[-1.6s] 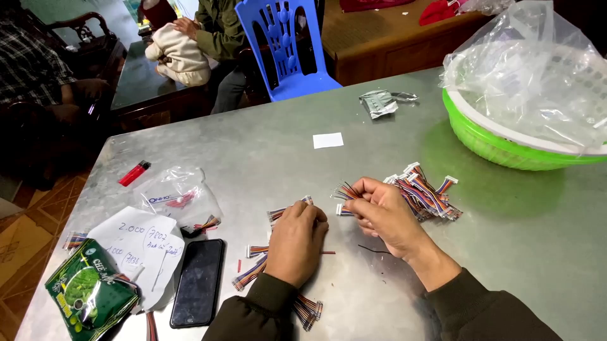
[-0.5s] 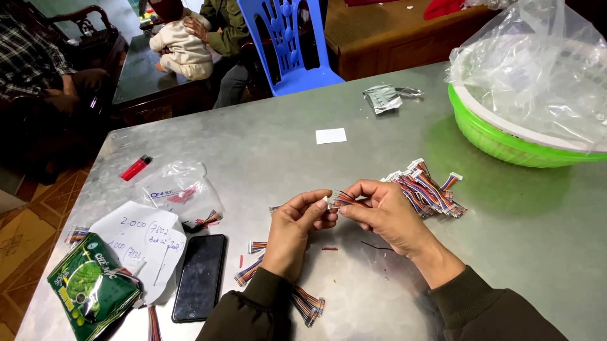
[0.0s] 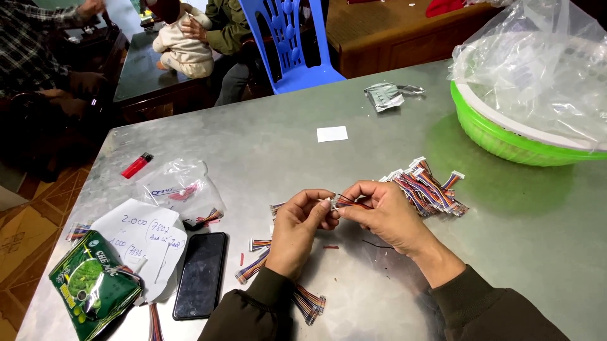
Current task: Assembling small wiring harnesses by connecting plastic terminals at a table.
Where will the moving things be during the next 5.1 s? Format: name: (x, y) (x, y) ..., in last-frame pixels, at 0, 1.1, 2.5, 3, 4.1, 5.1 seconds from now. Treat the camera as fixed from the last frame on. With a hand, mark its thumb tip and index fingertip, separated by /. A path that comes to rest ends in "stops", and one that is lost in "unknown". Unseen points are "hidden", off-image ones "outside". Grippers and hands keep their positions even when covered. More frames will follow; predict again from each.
left hand: (327, 202)/(332, 194) (335, 209)/(335, 194) (333, 210)/(338, 194) (332, 211)/(336, 195) (336, 213)/(337, 195) (336, 204)/(339, 202)

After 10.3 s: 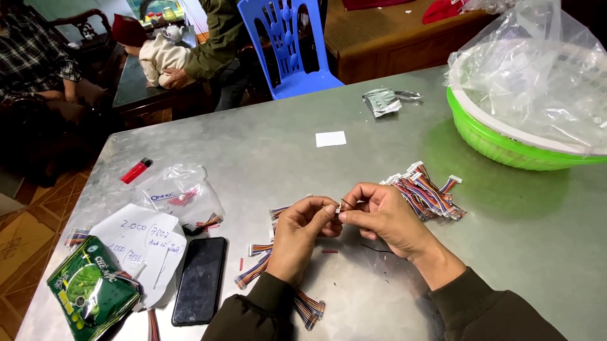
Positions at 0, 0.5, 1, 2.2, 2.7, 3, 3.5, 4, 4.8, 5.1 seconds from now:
multicolored wire harness: (284, 209) (284, 209) (284, 209) (284, 209) (284, 209) (284, 209) (284, 209) (293, 206) (305, 202) (315, 200)
left hand: (334, 207)/(338, 210) (332, 212)/(340, 201) (332, 213)/(341, 205) (333, 212)/(341, 202) (333, 212)/(342, 204) (333, 212)/(342, 205) (334, 214)/(340, 202) (318, 201)/(323, 188) (292, 209)/(296, 197) (298, 215)/(309, 203)
right hand: (340, 216)/(347, 213) (344, 212)/(350, 213) (340, 215)/(347, 212) (344, 212)/(350, 214) (340, 213)/(349, 215) (342, 208)/(350, 212) (340, 217)/(349, 214) (345, 210)/(352, 207) (339, 219)/(328, 205) (344, 219)/(329, 200)

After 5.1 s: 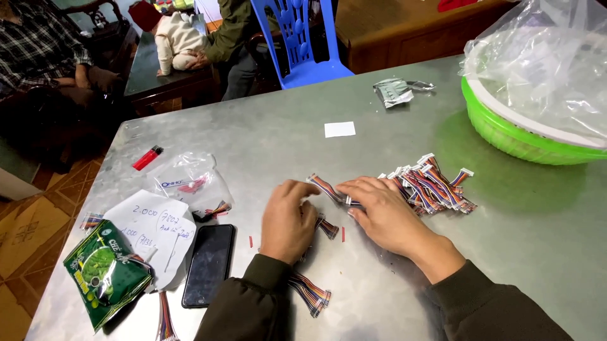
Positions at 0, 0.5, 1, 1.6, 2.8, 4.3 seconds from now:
multicolored wire harness: (325, 188) (324, 187) (344, 180) (340, 180) (365, 178) (355, 194)
left hand: (306, 204)/(318, 193) (296, 205)/(307, 208) (309, 218)/(311, 211) (337, 200)/(340, 200) (315, 225)/(316, 216) (334, 196)/(338, 184)
right hand: (352, 210)/(337, 190) (346, 218)/(334, 200) (361, 188)/(354, 178) (348, 185)/(350, 175) (356, 179)/(356, 181) (345, 206)/(348, 201)

